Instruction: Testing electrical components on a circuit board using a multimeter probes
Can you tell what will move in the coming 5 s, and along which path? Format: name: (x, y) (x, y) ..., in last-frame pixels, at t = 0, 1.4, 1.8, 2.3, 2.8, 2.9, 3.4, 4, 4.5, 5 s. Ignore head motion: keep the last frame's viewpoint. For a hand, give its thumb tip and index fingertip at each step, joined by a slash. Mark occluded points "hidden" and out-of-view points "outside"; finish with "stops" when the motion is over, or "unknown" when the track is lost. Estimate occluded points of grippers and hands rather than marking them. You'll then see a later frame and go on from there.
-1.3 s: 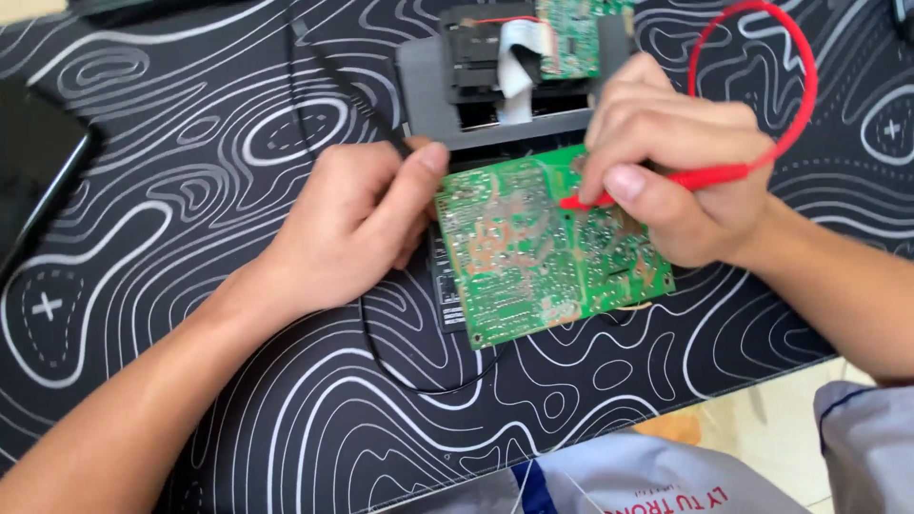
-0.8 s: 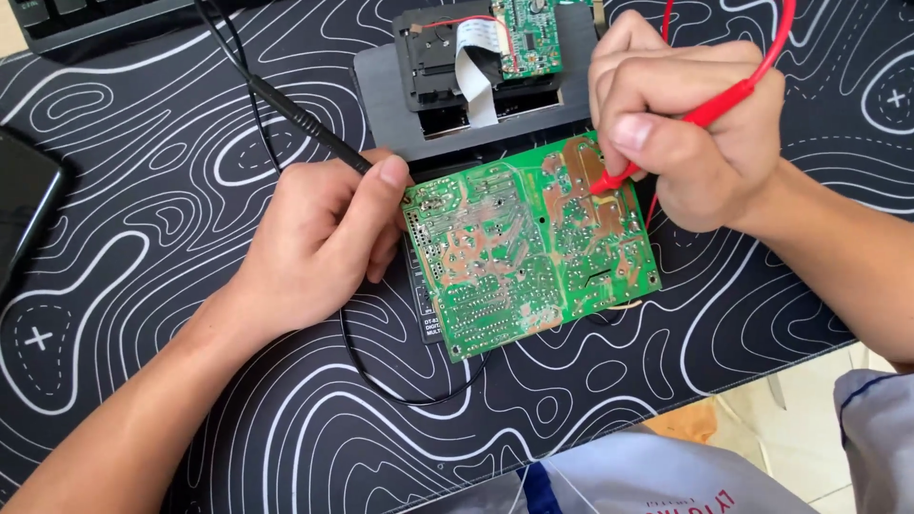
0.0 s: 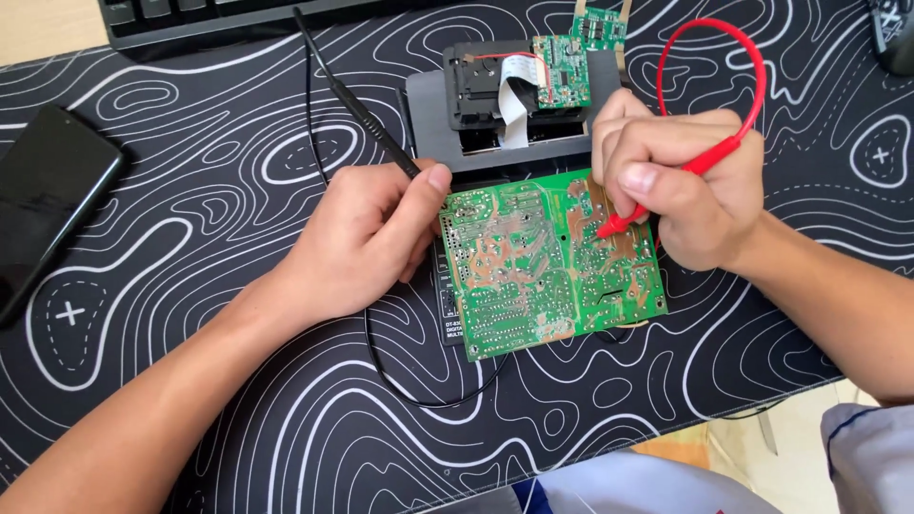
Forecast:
red multimeter probe: (674, 181) (665, 143) (646, 171) (646, 173) (634, 181) (633, 182) (628, 210) (623, 212) (620, 208) (617, 208)
right hand: (624, 167)/(631, 215) (642, 102)/(647, 154) (627, 130)/(620, 179) (606, 151)/(600, 183) (592, 168)/(587, 189) (589, 172)/(583, 192) (587, 205)/(568, 216) (584, 208)/(564, 219) (579, 207)/(561, 214) (580, 200)/(561, 214)

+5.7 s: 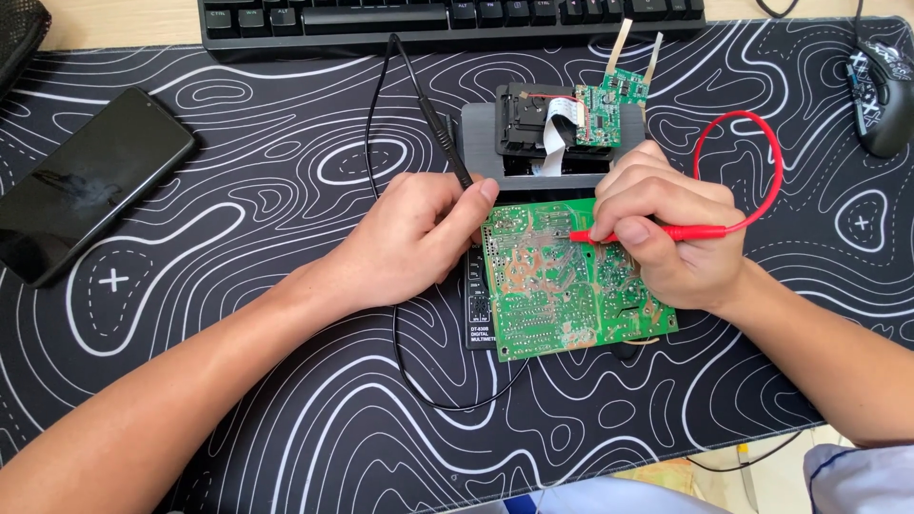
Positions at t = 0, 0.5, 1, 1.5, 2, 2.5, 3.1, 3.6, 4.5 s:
black multimeter probe: (456, 161) (456, 161) (456, 162) (456, 161) (453, 160) (454, 160) (449, 162) (450, 164) (472, 226)
left hand: (494, 185)/(458, 256) (495, 185)/(456, 254) (495, 185)/(457, 257) (494, 184)/(454, 256) (493, 181)/(459, 255) (493, 181)/(451, 255) (484, 173)/(455, 255) (485, 187)/(411, 245) (495, 220)/(445, 232)

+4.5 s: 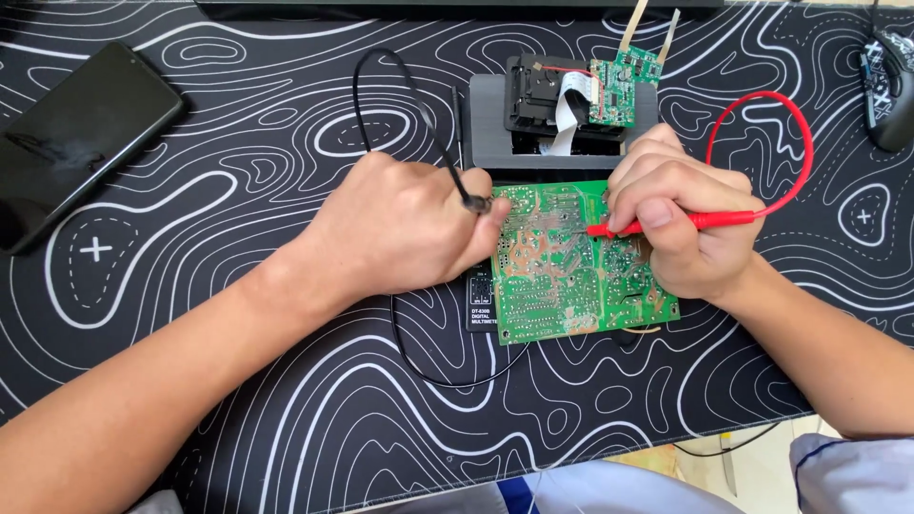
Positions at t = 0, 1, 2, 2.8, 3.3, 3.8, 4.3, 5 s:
red multimeter probe: (674, 223) (672, 225) (673, 222) (672, 220) (672, 220) (671, 219) (670, 220) (654, 209)
black multimeter probe: (476, 204) (471, 189) (478, 213) (459, 131) (470, 137) (463, 129) stops
left hand: (500, 199)/(446, 210) (494, 199)/(446, 208) (499, 205)/(455, 212) (490, 168)/(435, 216) (497, 167)/(443, 218) (497, 156)/(438, 215) stops
right hand: (643, 197)/(616, 227) (641, 197)/(616, 228) (642, 195)/(615, 226) (639, 193)/(613, 226) (639, 194)/(613, 224) (639, 192)/(613, 223) (640, 194)/(612, 225) (629, 189)/(601, 203)

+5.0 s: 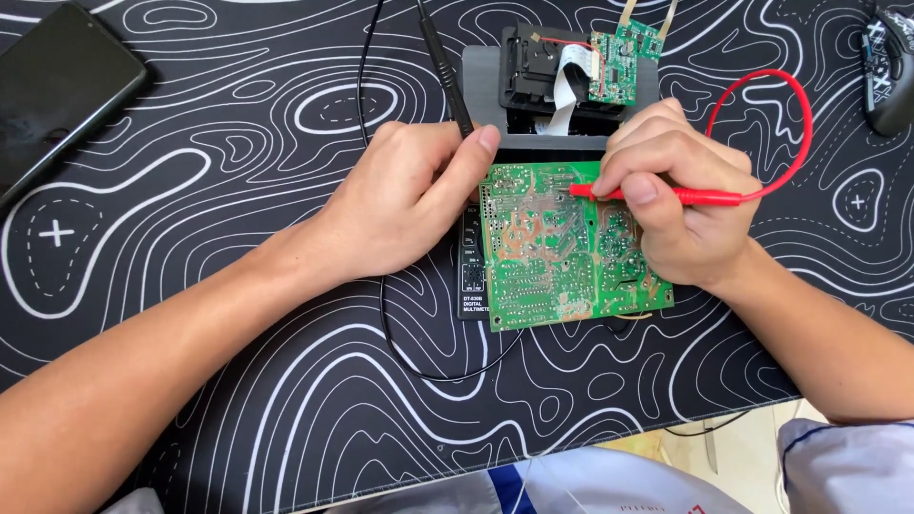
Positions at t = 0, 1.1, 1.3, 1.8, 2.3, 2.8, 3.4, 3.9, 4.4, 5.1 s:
red multimeter probe: (658, 194) (635, 195) (632, 129) (650, 192) (639, 175) (626, 223) (624, 219) (619, 229) (621, 243) (600, 249)
right hand: (634, 172)/(602, 187) (572, 179)/(597, 199) (572, 137)/(590, 172) (572, 222)/(590, 198) (582, 219)/(580, 184) (573, 239)/(591, 210) (574, 235)/(585, 209) (569, 239)/(587, 207) (562, 257)/(556, 233) (555, 253)/(534, 229)

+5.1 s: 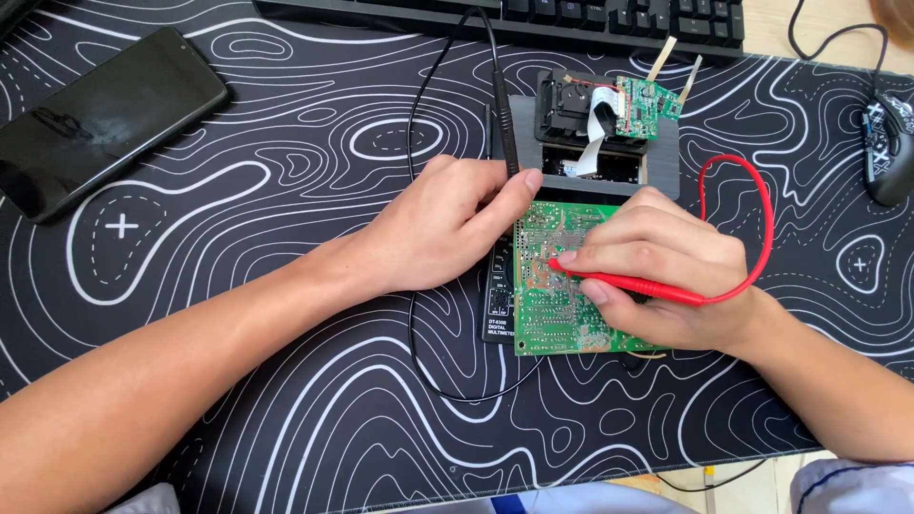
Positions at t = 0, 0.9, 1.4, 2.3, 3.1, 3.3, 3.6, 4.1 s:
red multimeter probe: (628, 283) (645, 279) (649, 269) (648, 249) (647, 260) (647, 253) (649, 253) (648, 262)
right hand: (585, 283)/(566, 260) (599, 270)/(582, 257) (603, 258)/(587, 249) (604, 241)/(587, 235) (603, 251)/(586, 243) (602, 245)/(587, 238) (603, 246)/(587, 239) (601, 256)/(585, 248)

